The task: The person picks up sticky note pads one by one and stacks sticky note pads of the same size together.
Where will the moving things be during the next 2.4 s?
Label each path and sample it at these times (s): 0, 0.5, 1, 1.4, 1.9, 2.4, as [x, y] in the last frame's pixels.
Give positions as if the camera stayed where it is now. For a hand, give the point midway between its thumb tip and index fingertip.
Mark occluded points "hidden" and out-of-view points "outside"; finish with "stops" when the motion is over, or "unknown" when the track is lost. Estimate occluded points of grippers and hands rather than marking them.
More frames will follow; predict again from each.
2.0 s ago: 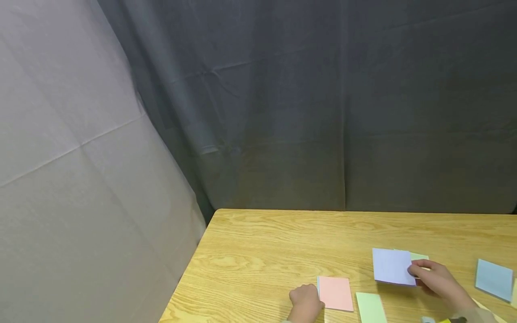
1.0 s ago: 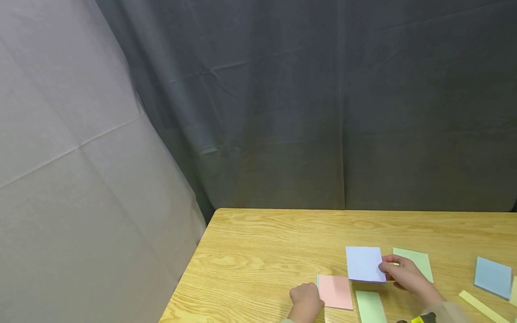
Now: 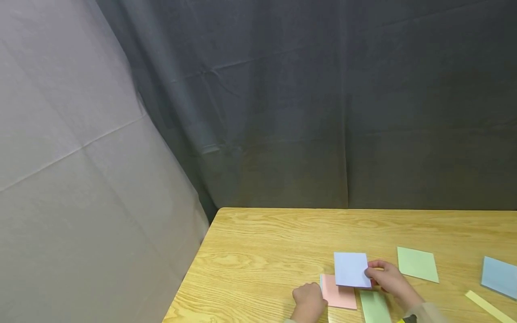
lavender square sticky note pad: [351, 269] [344, 278] [336, 284] [338, 288] stops
left hand: [327, 299] [325, 296] [318, 292] [325, 295] stops
right hand: [370, 267] [361, 277] [356, 282] [357, 285] [362, 285] [376, 272]

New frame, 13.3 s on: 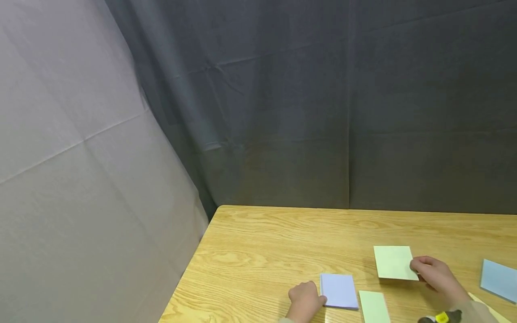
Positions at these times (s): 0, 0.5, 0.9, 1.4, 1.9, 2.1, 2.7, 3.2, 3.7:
light green square sticky note pad: hidden [385, 265] [377, 268] [360, 275] [347, 282] [345, 284] [341, 289] stops

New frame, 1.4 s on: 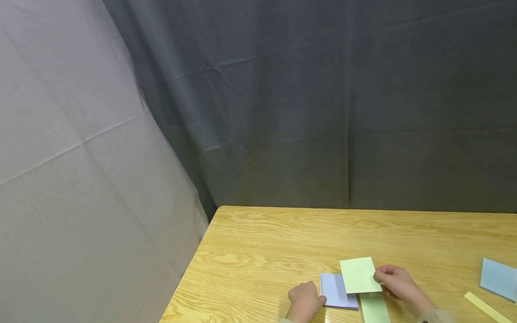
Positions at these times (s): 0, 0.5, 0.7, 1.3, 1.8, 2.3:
light green square sticky note pad: [359, 275] [347, 282] [344, 284] [341, 288] stops
right hand: [378, 273] [366, 280] [363, 283] [361, 288] [362, 287] [379, 277]

